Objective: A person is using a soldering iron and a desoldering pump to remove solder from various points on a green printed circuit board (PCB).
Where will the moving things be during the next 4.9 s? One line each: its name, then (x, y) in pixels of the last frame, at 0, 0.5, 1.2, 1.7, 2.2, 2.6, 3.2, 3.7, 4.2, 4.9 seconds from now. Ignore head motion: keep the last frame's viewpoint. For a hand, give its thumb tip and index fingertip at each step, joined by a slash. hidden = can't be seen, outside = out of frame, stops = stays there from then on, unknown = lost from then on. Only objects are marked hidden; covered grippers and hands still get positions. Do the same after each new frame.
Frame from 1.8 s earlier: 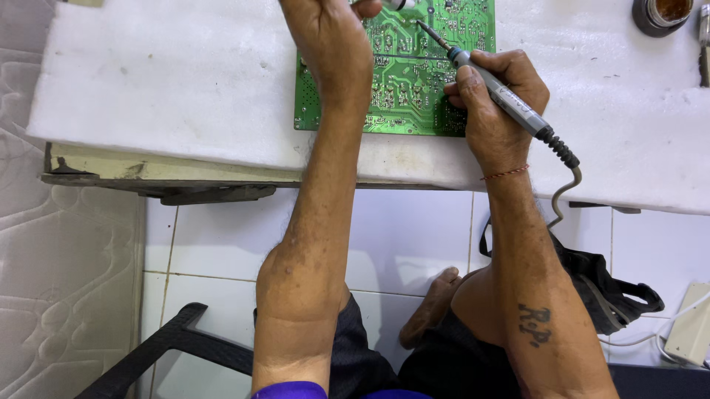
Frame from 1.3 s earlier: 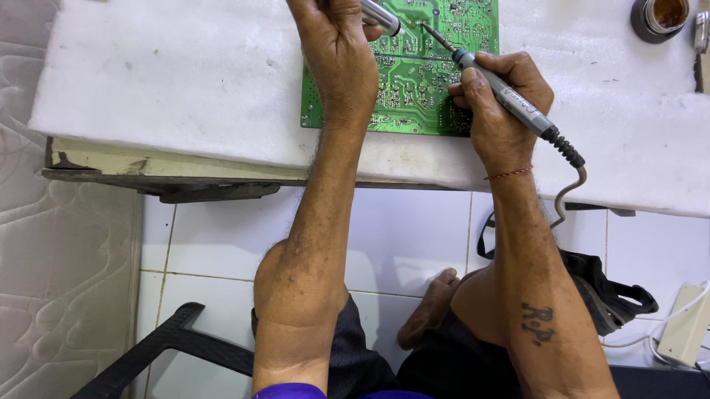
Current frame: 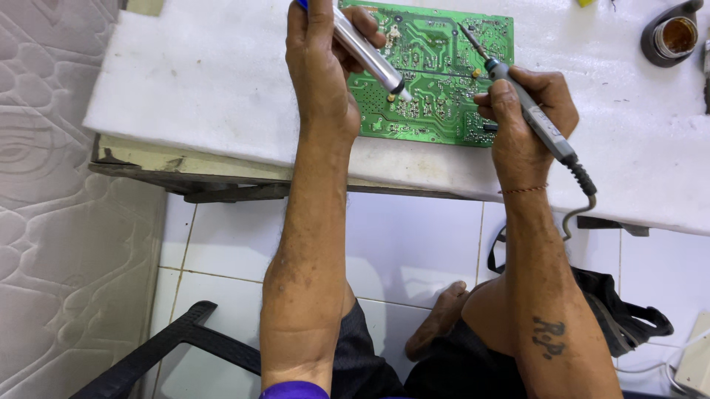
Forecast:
grey soldering iron: (525, 105) (566, 124) (553, 129) (554, 131) (550, 124) (526, 114) (519, 107) (504, 109) (508, 109) (509, 111)
blue and silver desoldering pump: (349, 40) (271, 75) (290, 73) (310, 69) (319, 54) (342, 38) (392, 20) (402, 18) (404, 18) (424, 8)
left hand: outside/(338, 9) (191, 2)/(282, 70) (242, 38)/(291, 13) (266, 21)/(317, 24) (287, 8)/(308, 15) (319, 12)/(332, 15) outside outside outside outside
right hand: (499, 82)/(508, 77) (542, 100)/(552, 92) (529, 107)/(539, 99) (530, 106)/(541, 99) (524, 95)/(533, 95) (501, 98)/(512, 78) (495, 89)/(498, 81) (478, 92)/(483, 81) (482, 91)/(486, 82) (484, 92)/(488, 82)

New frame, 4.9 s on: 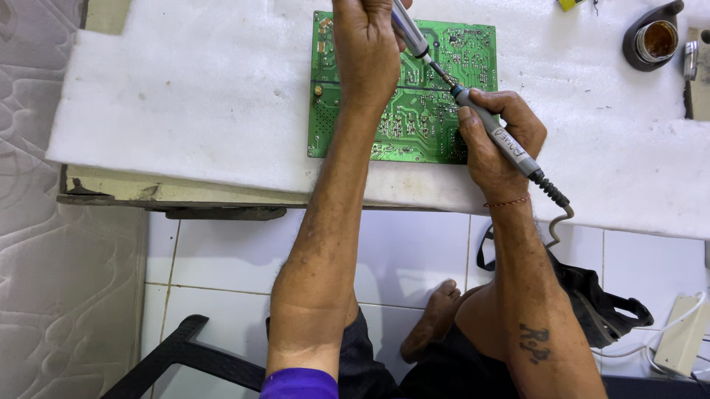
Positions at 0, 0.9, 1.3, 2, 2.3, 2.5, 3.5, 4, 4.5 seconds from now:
blue and silver desoldering pump: (403, 22) (419, 22) (397, 20) (348, 15) (352, 22) (354, 22) (371, 26) (338, 43) (335, 40)
left hand: outside outside (440, 9)/outside (346, 17)/(346, 9) (348, 20)/(348, 14) (346, 19)/(347, 10) (348, 1)/outside outside/(343, 23) outside/(339, 33)
right hand: (468, 109)/(471, 99) (469, 109)/(474, 99) (482, 109)/(486, 101) (476, 108)/(480, 100) stops

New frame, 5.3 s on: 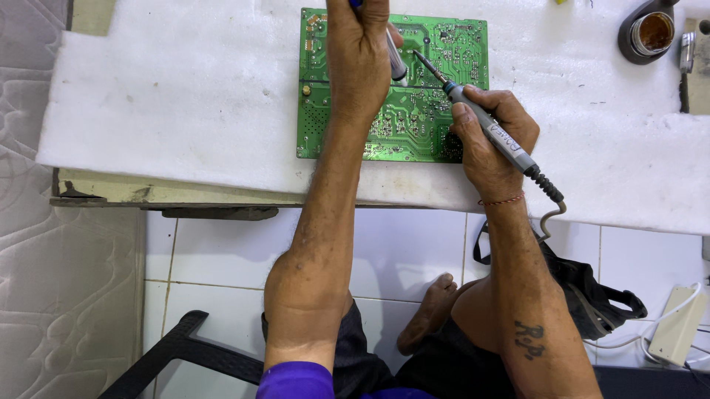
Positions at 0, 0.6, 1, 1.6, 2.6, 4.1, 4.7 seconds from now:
blue and silver desoldering pump: (387, 42) (412, 29) hidden hidden (360, 16) (385, 25) (387, 26)
left hand: outside outside outside outside/(414, 4) (347, 9)/outside (401, 31)/(384, 9) (400, 29)/(382, 8)

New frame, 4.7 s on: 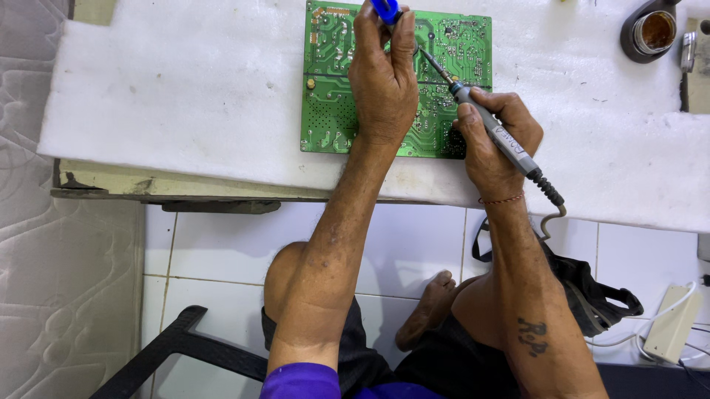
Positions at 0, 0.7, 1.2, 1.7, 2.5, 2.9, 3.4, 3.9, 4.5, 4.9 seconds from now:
grey soldering iron: (491, 124) (492, 124) (489, 125) (485, 130) (479, 133) (486, 130) (478, 131) (480, 132) (486, 133) (490, 131)

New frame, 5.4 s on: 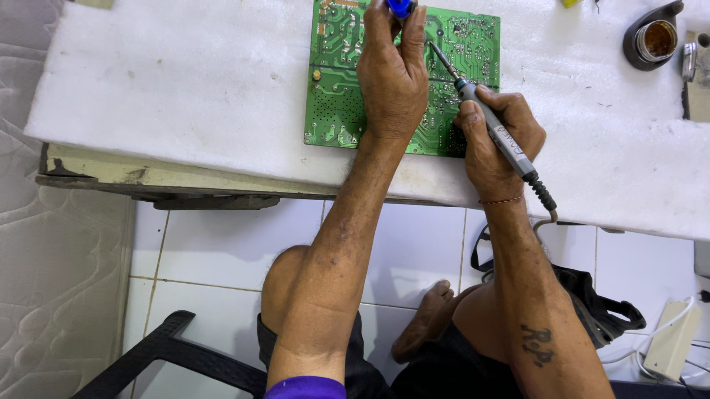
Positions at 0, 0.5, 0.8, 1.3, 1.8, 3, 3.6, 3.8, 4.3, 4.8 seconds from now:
grey soldering iron: (494, 126) (492, 126) (493, 127) (496, 127) (499, 127) (495, 125) (496, 125) (497, 126) (518, 115) (489, 131)
right hand: (470, 101)/(478, 97) (467, 105)/(476, 100) (469, 104)/(478, 101) (471, 105)/(479, 101) (474, 104)/(480, 99) (470, 101)/(478, 97) (471, 101)/(479, 96) (471, 103)/(479, 96) (491, 92)/(491, 91) (466, 107)/(476, 104)

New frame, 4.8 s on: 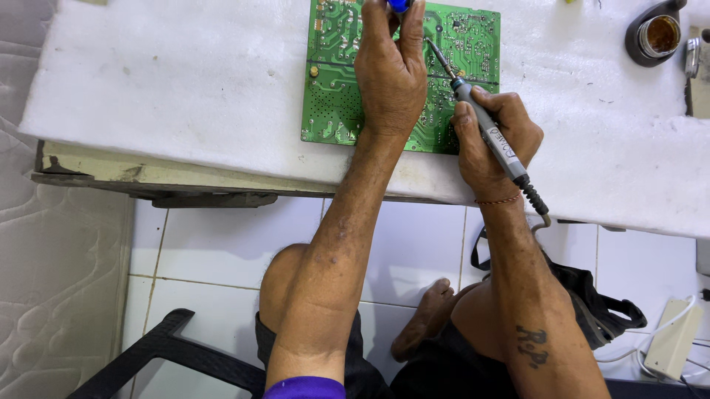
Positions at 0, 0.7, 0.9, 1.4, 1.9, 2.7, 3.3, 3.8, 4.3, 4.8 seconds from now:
grey soldering iron: (488, 127) (503, 118) (503, 119) (494, 123) (489, 125) (500, 121) (500, 109) (496, 115) (477, 119) (501, 116)
right hand: (464, 103)/(475, 100) (480, 93)/(483, 93) (481, 93)/(485, 94) (470, 98)/(475, 95) (467, 100)/(476, 101) (477, 96)/(481, 94) (463, 87)/(479, 89) (467, 78)/(469, 90) (448, 89)/(460, 86) (475, 79)/(479, 83)

